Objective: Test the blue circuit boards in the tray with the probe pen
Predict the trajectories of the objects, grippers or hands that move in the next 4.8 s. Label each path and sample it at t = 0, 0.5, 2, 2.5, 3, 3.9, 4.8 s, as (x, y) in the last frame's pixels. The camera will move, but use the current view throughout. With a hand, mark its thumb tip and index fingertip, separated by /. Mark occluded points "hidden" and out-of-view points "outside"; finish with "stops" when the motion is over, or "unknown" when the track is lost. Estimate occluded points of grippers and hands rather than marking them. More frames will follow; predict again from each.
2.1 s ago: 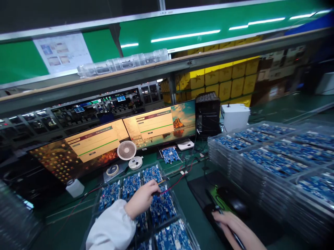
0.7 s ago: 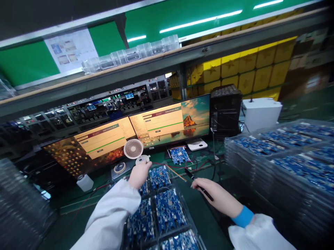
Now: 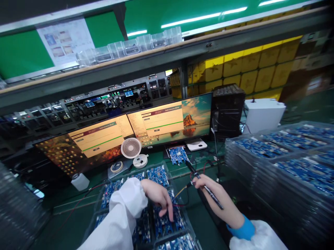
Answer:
black probe pen: (204, 185) (208, 193) (205, 187) stops
black test cable with yellow wire end: (188, 185) (195, 201) (181, 176) stops
red and black power lead: (180, 204) (160, 162) (176, 171) (176, 171) (176, 171) (157, 153) (159, 151)
left hand: (163, 210)/(170, 222) (150, 163)/(150, 160) (158, 175)/(160, 175) (158, 176)/(160, 174) (157, 178)/(160, 171) (144, 168)/(146, 168) (146, 170)/(148, 165)
right hand: (202, 186)/(197, 190) (207, 194)/(205, 200) (207, 195)/(202, 193) stops

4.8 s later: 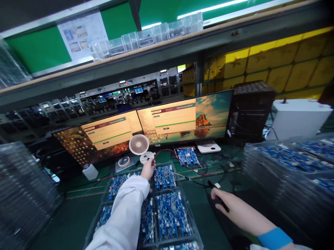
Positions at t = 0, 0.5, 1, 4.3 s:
black probe pen: (219, 197) (219, 197) (216, 196) (104, 195)
red and black power lead: (167, 150) (168, 152) (165, 154) (135, 162)
left hand: (152, 168)/(155, 163) (152, 169)/(156, 164) (152, 169)/(154, 159) (82, 241)/(105, 234)
right hand: (220, 205)/(214, 202) (220, 205)/(213, 202) (214, 200)/(210, 201) (92, 198)/(104, 197)

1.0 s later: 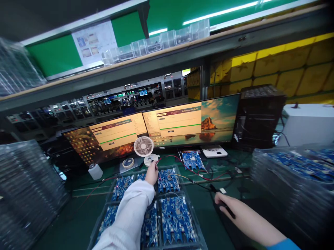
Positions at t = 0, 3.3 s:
black probe pen: (223, 202) (111, 194)
red and black power lead: (170, 156) (141, 163)
left hand: (156, 171)/(158, 161) (89, 239)/(111, 234)
right hand: (220, 206)/(216, 207) (100, 197)/(110, 196)

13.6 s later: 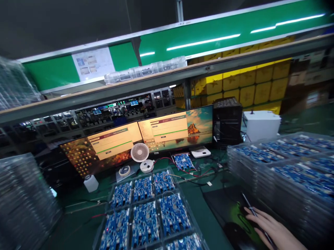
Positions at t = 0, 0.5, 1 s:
black probe pen: (257, 219) (262, 219) (264, 219)

